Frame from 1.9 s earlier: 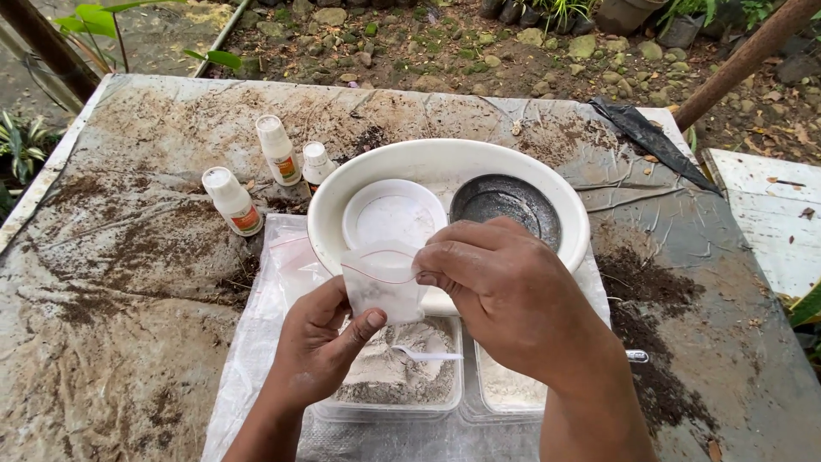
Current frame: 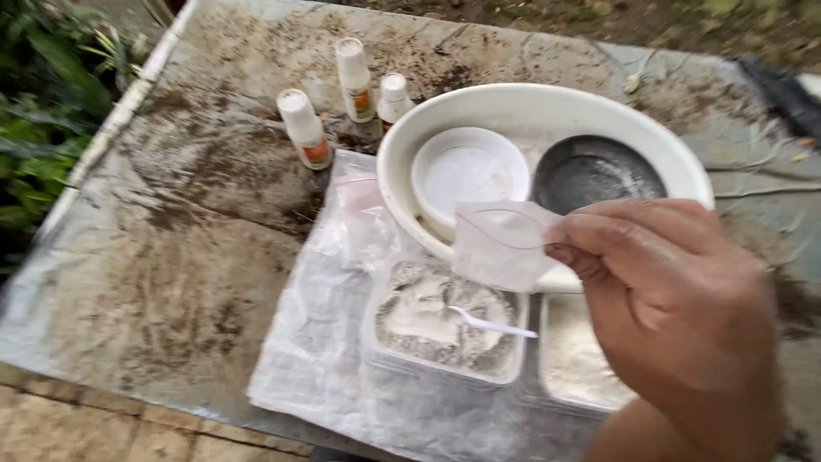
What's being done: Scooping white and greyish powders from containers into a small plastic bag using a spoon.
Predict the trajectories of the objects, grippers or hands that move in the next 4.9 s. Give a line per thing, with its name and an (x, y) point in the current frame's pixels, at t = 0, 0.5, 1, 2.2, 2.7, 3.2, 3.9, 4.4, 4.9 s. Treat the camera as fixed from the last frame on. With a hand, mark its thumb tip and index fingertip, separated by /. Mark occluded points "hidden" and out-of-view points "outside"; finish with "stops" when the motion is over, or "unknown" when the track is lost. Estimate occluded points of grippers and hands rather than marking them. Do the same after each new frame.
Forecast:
small clear zip bag: (503, 245) (511, 238) (528, 243) (455, 244) (466, 242) (466, 249) (465, 256) (409, 224) (404, 215)
white plastic spoon: (493, 325) (493, 325) (493, 325) (493, 325) (493, 325) (493, 325) (493, 325) (493, 325) (477, 305)
right hand: (556, 235)/(556, 237) (558, 227)/(563, 233) (580, 233)/(577, 235) (495, 273)/(492, 268) (494, 274)/(495, 263) (480, 284)/(491, 273) (502, 297)/(491, 290) (535, 341)/(550, 284) (470, 323)/(480, 319)

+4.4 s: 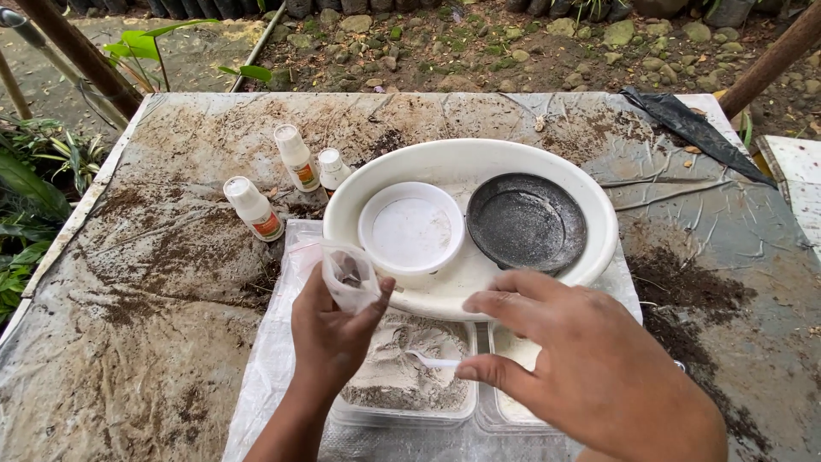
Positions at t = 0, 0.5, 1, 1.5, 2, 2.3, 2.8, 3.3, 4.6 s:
small clear zip bag: (350, 280) (343, 273) (346, 283) (344, 287) (354, 285) (368, 294) (382, 298) stops
white plastic spoon: (434, 362) (417, 343) (414, 331) (411, 326) (475, 302) (491, 284) (428, 285) (436, 300) (449, 340)
left hand: (391, 286)/(366, 275) (383, 281)/(359, 242) (385, 310)/(355, 242) (380, 315)/(360, 258) (388, 309)/(367, 252) (401, 323)/(377, 259) (411, 326)/(398, 267) (406, 325)/(394, 266) (398, 341)/(395, 273)
right hand: (459, 366)/(466, 314) (413, 362)/(424, 356) (411, 339)/(429, 346) (408, 324)/(417, 327) (509, 290)/(498, 293) (548, 272)/(531, 267) (455, 298)/(445, 289) (468, 305)/(464, 297) (444, 338)/(457, 344)

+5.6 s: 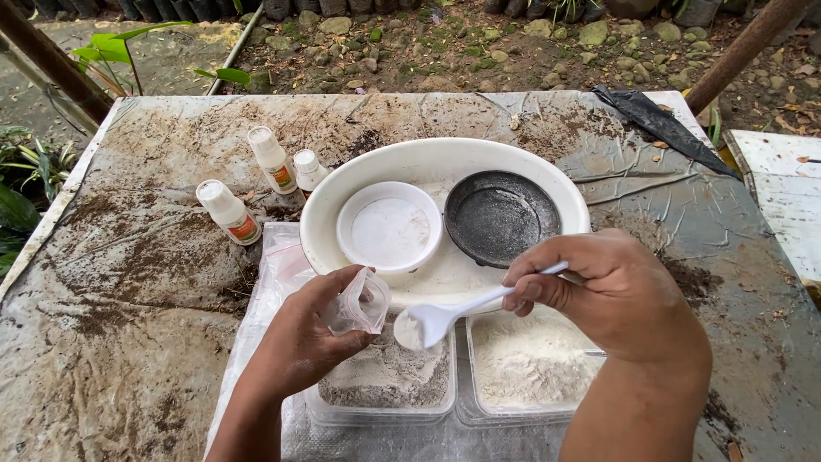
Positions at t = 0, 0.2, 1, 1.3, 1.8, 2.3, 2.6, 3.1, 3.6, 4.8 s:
small clear zip bag: (358, 304) (359, 306) (337, 292) (342, 293) (344, 295) (356, 304) (350, 303) (349, 297) (350, 299) (334, 289)
white plastic spoon: (477, 300) (466, 282) (418, 339) (392, 336) (449, 308) (422, 282) (437, 290) (409, 328) (459, 313) (413, 333)
left hand: (374, 341)/(362, 270) (375, 343)/(366, 271) (362, 319)/(350, 261) (369, 320)/(359, 265) (367, 323)/(355, 262) (378, 341)/(367, 270) (375, 337)/(366, 268) (370, 332)/(356, 262) (372, 333)/(356, 264) (363, 315)/(350, 254)
right hand: (513, 289)/(505, 286) (506, 277)/(494, 270) (426, 350)/(427, 342) (395, 337)/(399, 340) (474, 304)/(468, 295) (445, 296)/(433, 279) (465, 313)/(456, 294) (407, 335)/(413, 337) (485, 313)/(479, 300) (417, 345)/(421, 343)

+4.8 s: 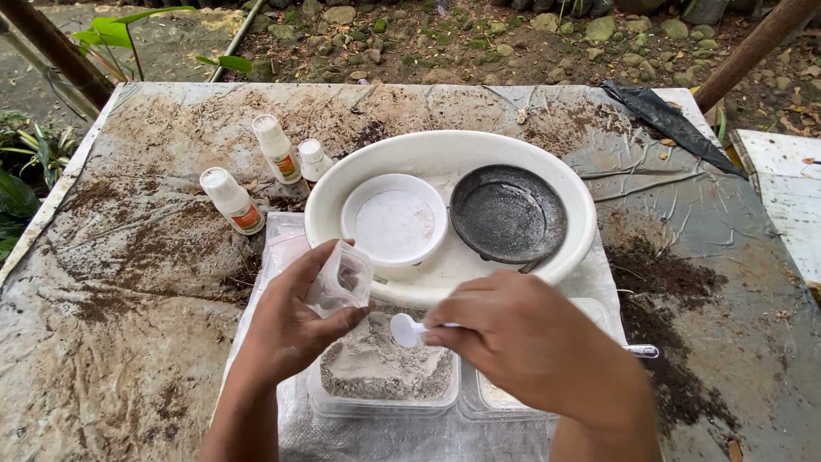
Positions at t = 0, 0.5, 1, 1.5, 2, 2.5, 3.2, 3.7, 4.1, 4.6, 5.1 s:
small clear zip bag: (341, 281) (350, 284) (362, 297) (367, 301) (355, 288) (355, 292) (359, 294) (364, 301) (355, 295) (338, 278) (354, 286)
white plastic spoon: (422, 327) (437, 311) (480, 289) (436, 300) (423, 327) (472, 310) (466, 309) (451, 285) (460, 287) (399, 328) (432, 324)
left hand: (370, 308)/(357, 246) (378, 312)/(365, 250) (380, 335)/(373, 260) (387, 340)/(377, 265) (380, 322)/(367, 255) (377, 327)/(363, 255) (378, 329)/(364, 256) (387, 338)/(378, 264) (377, 331)/(367, 259) (370, 304)/(350, 240) (380, 315)/(363, 247)
right hand: (427, 339)/(430, 337) (441, 313)/(442, 308) (512, 299)/(511, 279) (467, 318)/(455, 300) (423, 333)/(427, 337) (490, 310)/(483, 302) (487, 310)/(481, 300) (478, 297)/(473, 276) (494, 310)/(486, 292) (400, 335)/(401, 333) (440, 324)/(442, 317)

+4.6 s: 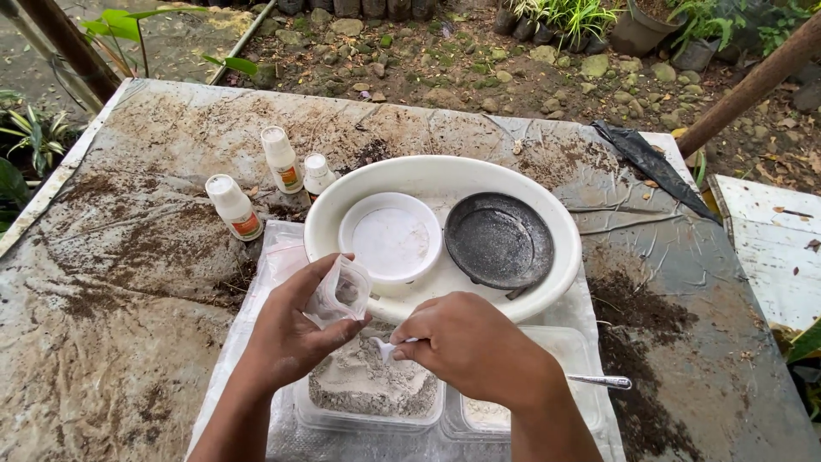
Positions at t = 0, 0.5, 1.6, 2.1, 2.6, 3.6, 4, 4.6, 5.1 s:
small clear zip bag: (339, 293) (353, 301) (347, 291) (334, 280) (341, 284) (361, 298) (362, 296) (363, 300) (365, 303)
white plastic spoon: (395, 345) (429, 345) (464, 289) (384, 329) (446, 326) (444, 338) (416, 338) (468, 330) (415, 301)
left hand: (368, 320)/(352, 257) (377, 331)/(364, 264) (374, 321)/(361, 262) (363, 295)/(332, 242) (369, 304)/(343, 248) (378, 330)/(364, 263) (381, 328)/(365, 263) (382, 331)/(365, 265) (377, 336)/(369, 268)
right hand: (397, 353)/(396, 350) (438, 346)/(438, 339) (489, 302)/(488, 297) (385, 336)/(385, 336) (474, 333)/(468, 318) (454, 351)/(452, 341) (420, 345)/(419, 343) (499, 340)/(490, 327) (452, 318)/(441, 307)

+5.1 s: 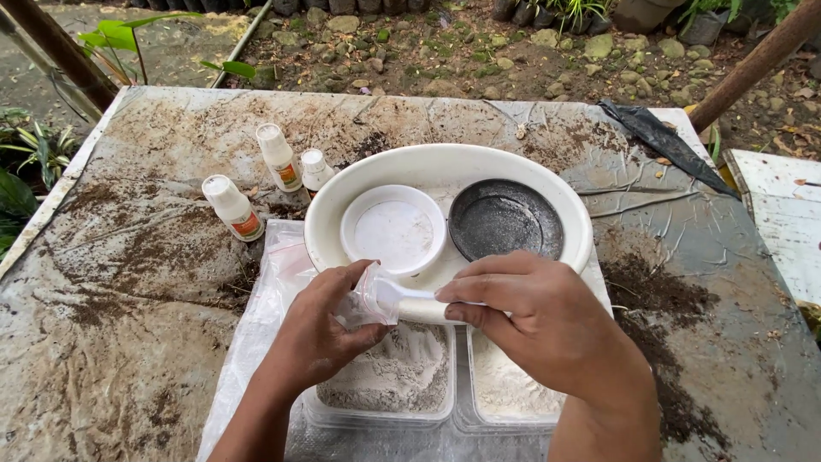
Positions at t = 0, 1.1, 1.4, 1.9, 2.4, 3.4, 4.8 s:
white plastic spoon: (418, 294) (479, 313) (468, 291) (471, 298) (425, 337) (442, 285) (471, 334)
right hand: (457, 310)/(445, 298) (513, 316)/(507, 301) (504, 297)/(498, 280) (499, 313)/(494, 298) (430, 342)/(430, 338) (472, 302)/(462, 283) (481, 345)/(477, 334)

